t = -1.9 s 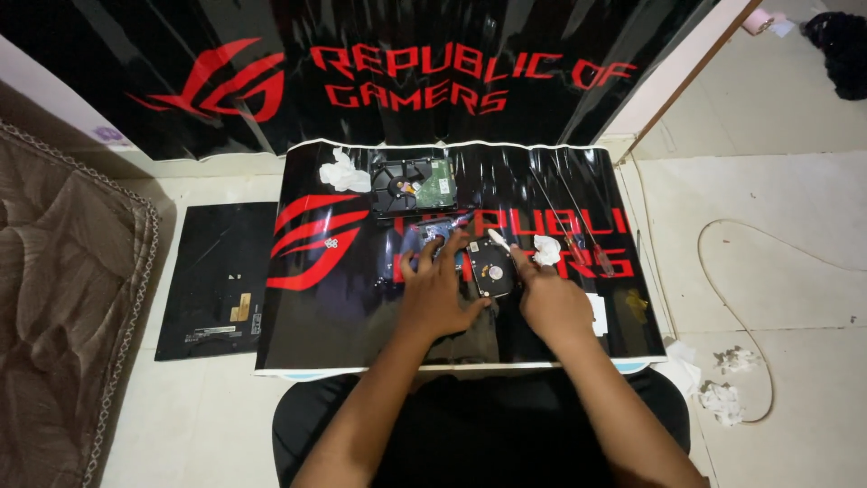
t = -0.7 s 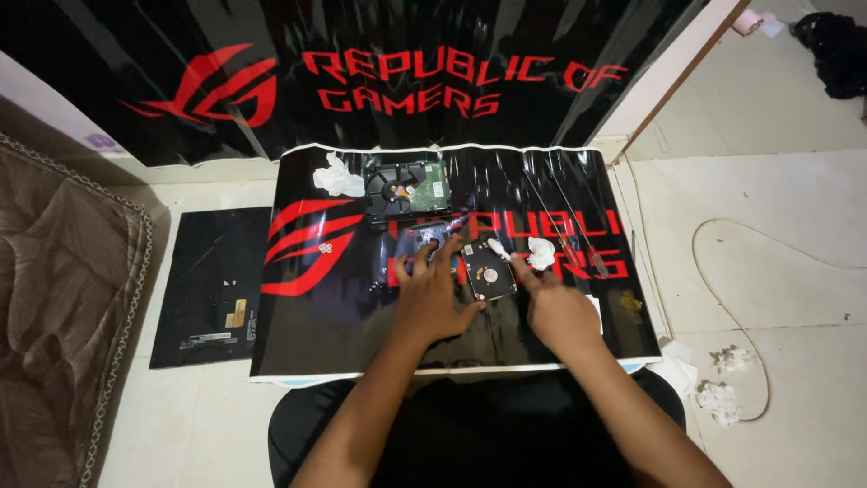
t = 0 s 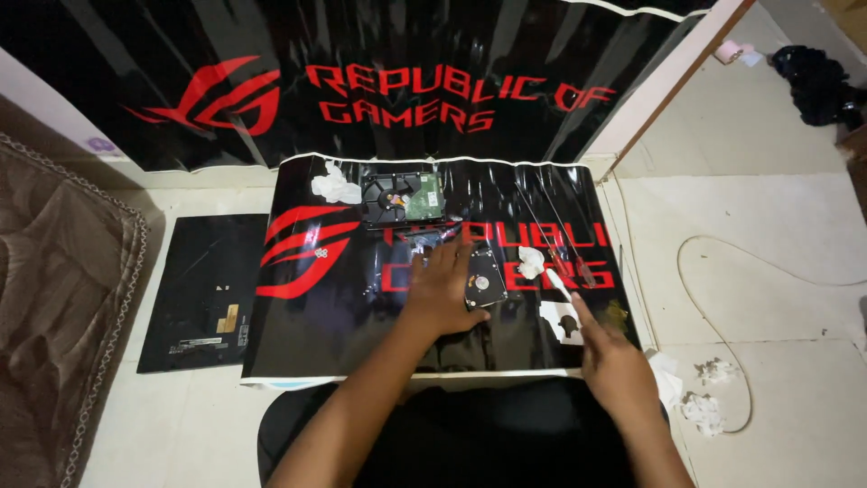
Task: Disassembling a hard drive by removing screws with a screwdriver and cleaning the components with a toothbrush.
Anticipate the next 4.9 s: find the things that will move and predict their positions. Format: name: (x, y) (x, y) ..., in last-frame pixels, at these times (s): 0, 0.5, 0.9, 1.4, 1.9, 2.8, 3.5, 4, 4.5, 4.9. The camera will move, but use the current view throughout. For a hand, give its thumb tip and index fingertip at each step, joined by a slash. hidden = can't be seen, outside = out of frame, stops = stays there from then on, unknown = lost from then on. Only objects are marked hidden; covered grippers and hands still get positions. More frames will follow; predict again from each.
small hard drive with beige label: (482, 278) (487, 275) (465, 271) (477, 281) (475, 284) stops
white and pink toothbrush: (570, 298) (578, 298) (535, 307) (523, 298) (507, 286) (512, 298) (508, 300) (504, 299) (512, 299) (505, 309)
left hand: (481, 316)/(466, 243) (501, 294)/(479, 243) (433, 278)/(472, 249) (437, 286)/(473, 258) (437, 287)/(478, 259) (438, 289)/(478, 260) (440, 289)/(477, 256) (439, 290)/(477, 256) (433, 272)/(476, 255) (430, 273)/(470, 256)
right hand: (588, 348)/(577, 300) (597, 347)/(586, 298) (556, 353)/(543, 305) (541, 332)/(515, 293) (535, 322)/(510, 286) (533, 333)/(508, 298) (532, 337)/(507, 303) (533, 336)/(507, 304) (540, 335)/(511, 301) (533, 347)/(504, 312)

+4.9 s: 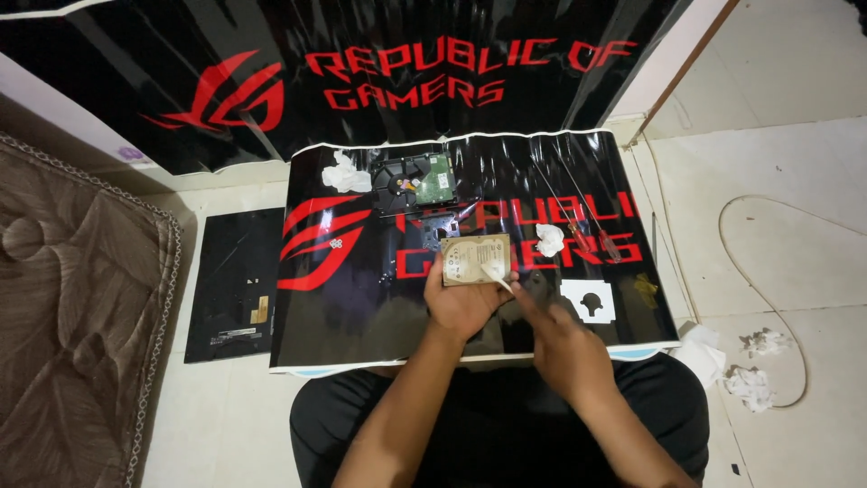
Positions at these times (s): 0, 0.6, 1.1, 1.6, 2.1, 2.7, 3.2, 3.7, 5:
right hand: (543, 326)/(509, 291) (546, 315)/(518, 282) (544, 311)/(520, 278) (541, 314)/(518, 281) (545, 313)/(520, 283) (529, 329)/(503, 292) (527, 331)/(499, 302) (536, 309)/(517, 274) (514, 313)/(522, 274)

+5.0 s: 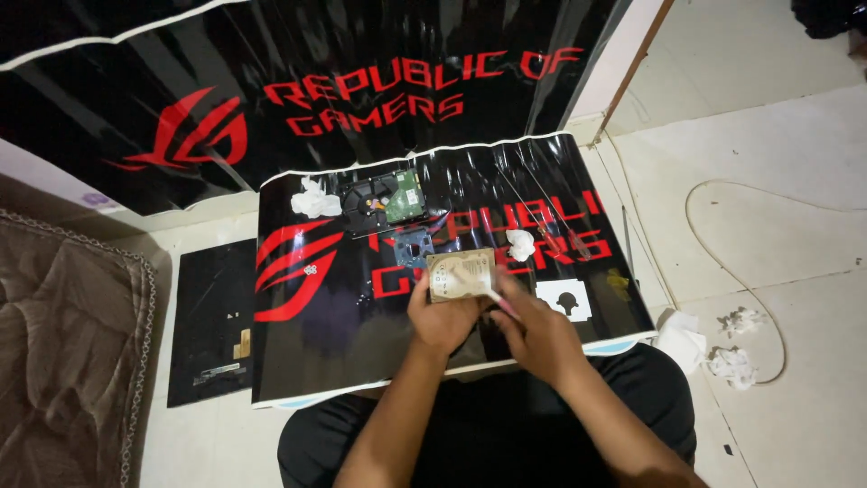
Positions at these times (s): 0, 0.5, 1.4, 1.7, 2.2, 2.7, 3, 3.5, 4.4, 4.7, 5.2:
small hard drive with beige label: (461, 275) (466, 274) (466, 272) (465, 271) (467, 272) (468, 273) (468, 274) (464, 274) (483, 266) (491, 273) (489, 273)
white and pink toothbrush: (501, 302) (451, 317) (468, 313) (481, 302) (474, 310) (471, 305) (469, 308) (474, 326) (533, 278) (549, 273) (530, 290)
left hand: (424, 272)/(454, 251) (432, 264)/(466, 256) (434, 266)/(460, 251) (429, 270)/(458, 250) (432, 269)/(463, 246) (433, 272)/(463, 251) (435, 273)/(466, 249) (430, 268)/(461, 250) (499, 300)/(473, 245) (517, 307)/(473, 245) (519, 309)/(472, 247)
right hand: (494, 319)/(497, 279) (463, 332)/(458, 283) (467, 336)/(469, 289) (476, 323)/(478, 280) (481, 324)/(476, 290) (479, 318)/(478, 283) (478, 318)/(474, 278) (486, 336)/(477, 295) (499, 308)/(499, 290) (510, 301)/(511, 287) (509, 309)/(505, 288)

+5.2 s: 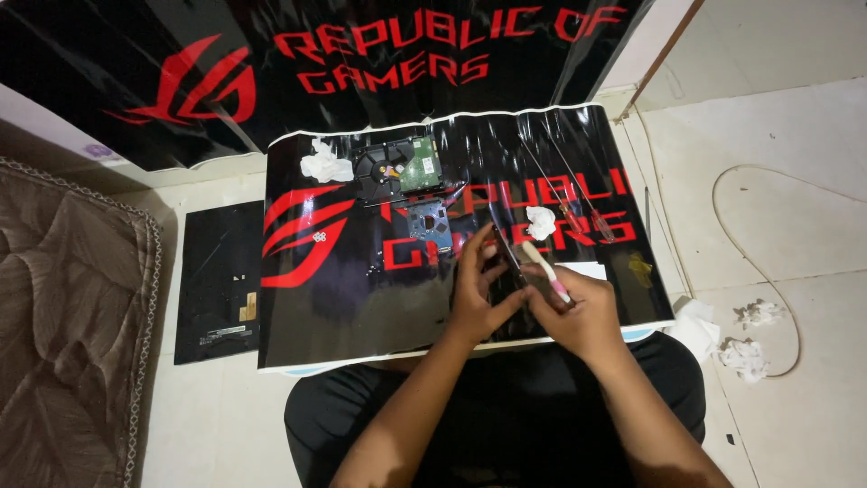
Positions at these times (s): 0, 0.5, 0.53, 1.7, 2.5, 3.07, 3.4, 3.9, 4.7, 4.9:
small hard drive with beige label: (507, 253) (502, 254) (502, 254) (497, 251) (497, 253) (496, 252) (496, 252) (494, 252) (484, 253) (482, 250)
white and pink toothbrush: (550, 274) (545, 275) (546, 277) (529, 271) (532, 279) (532, 282) (531, 287) (534, 280) (507, 299) (497, 303)
left hand: (535, 293)/(489, 225) (529, 288)/(479, 226) (529, 288)/(478, 226) (529, 281)/(471, 227) (528, 284)/(470, 228) (527, 284)/(472, 228) (526, 285)/(470, 227) (528, 285)/(469, 227) (500, 265)/(458, 228) (495, 265)/(456, 224)

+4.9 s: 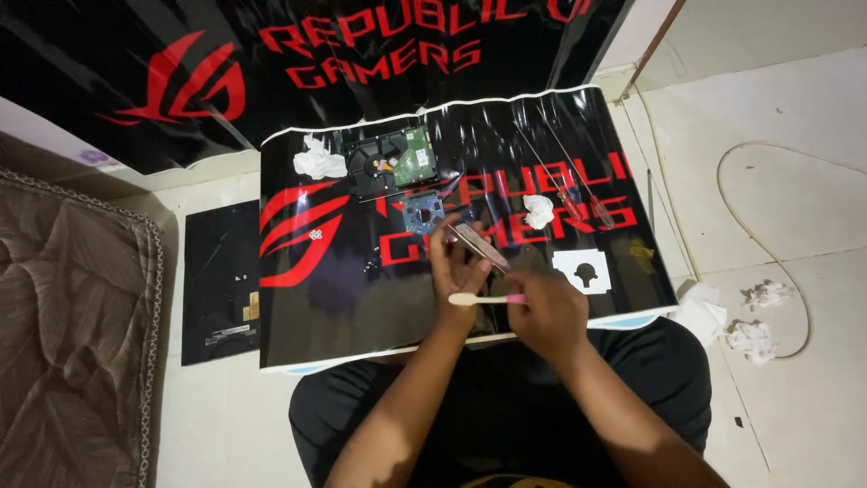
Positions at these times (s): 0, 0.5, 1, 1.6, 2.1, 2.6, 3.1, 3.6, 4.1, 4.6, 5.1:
small hard drive with beige label: (478, 245) (479, 249) (478, 246) (477, 247) (470, 246) (463, 243) (463, 246) (461, 243) (463, 249) (470, 247) (456, 248)
white and pink toothbrush: (494, 300) (485, 300) (482, 303) (483, 304) (477, 297) (464, 295) (465, 295) (471, 295) (476, 316) (486, 312) (484, 292)
left hand: (492, 261)/(451, 220) (489, 260)/(448, 215) (487, 262)/(445, 215) (485, 262)/(444, 219) (476, 257)/(436, 221) (465, 254)/(427, 223) (463, 254)/(424, 225) (468, 255)/(437, 224) (470, 266)/(429, 214) (481, 266)/(432, 215) (450, 254)/(435, 220)
right hand: (516, 279)/(511, 279) (513, 277)/(512, 278) (507, 278)/(507, 283) (506, 274)/(506, 281) (502, 272)/(502, 278) (488, 267)/(498, 280) (500, 268)/(501, 283) (500, 275)/(498, 270) (500, 278)/(500, 277) (509, 273)/(509, 279) (500, 288)/(506, 277)

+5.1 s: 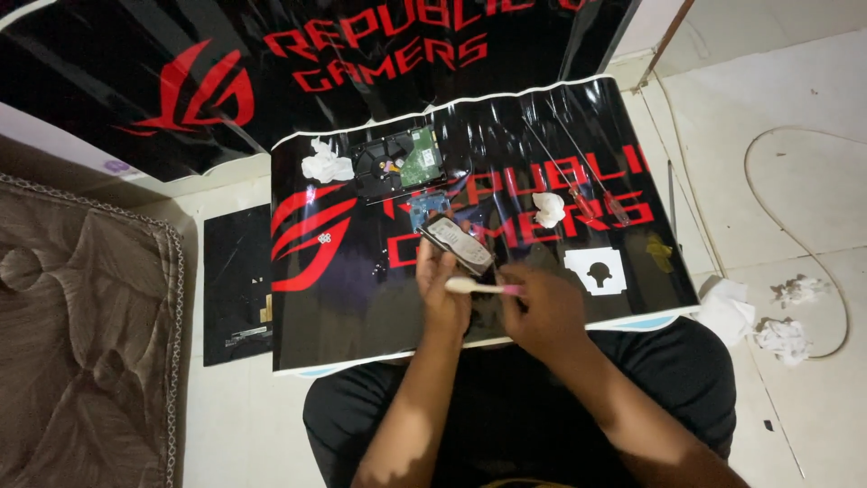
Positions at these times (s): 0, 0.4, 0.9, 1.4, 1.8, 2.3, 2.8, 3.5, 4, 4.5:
small hard drive with beige label: (458, 245) (456, 258) (456, 267) (462, 278) (467, 284) (470, 277) stops
white and pink toothbrush: (490, 289) (513, 214) (506, 225) stops
screwdriver with reddish handle: (565, 175) (565, 175) (565, 175) (567, 182) (599, 219) (469, 268) (433, 258) (403, 261) stops
small crumpled white tissue: (549, 209) (549, 209) (549, 209) (549, 209) (551, 272) hidden hidden hidden hidden hidden
white sheet with cutout: (596, 271) (596, 271) (596, 271) (596, 271) (591, 291) (612, 290) stops
left hand: (451, 252)/(437, 218) (424, 250)/(437, 219) (475, 276)/(445, 230) (483, 282)/(449, 248) (487, 303)/(443, 248) (499, 299)/(477, 259) (500, 295)/(486, 259) (501, 302)/(489, 266) stops
right hand: (503, 285)/(508, 274) (542, 255)/(528, 220) (582, 212)/(599, 190) (597, 199)/(608, 187) (648, 172)/(662, 177) (547, 194)/(525, 183) (533, 173)/(527, 223) (512, 191)/(512, 232) stops

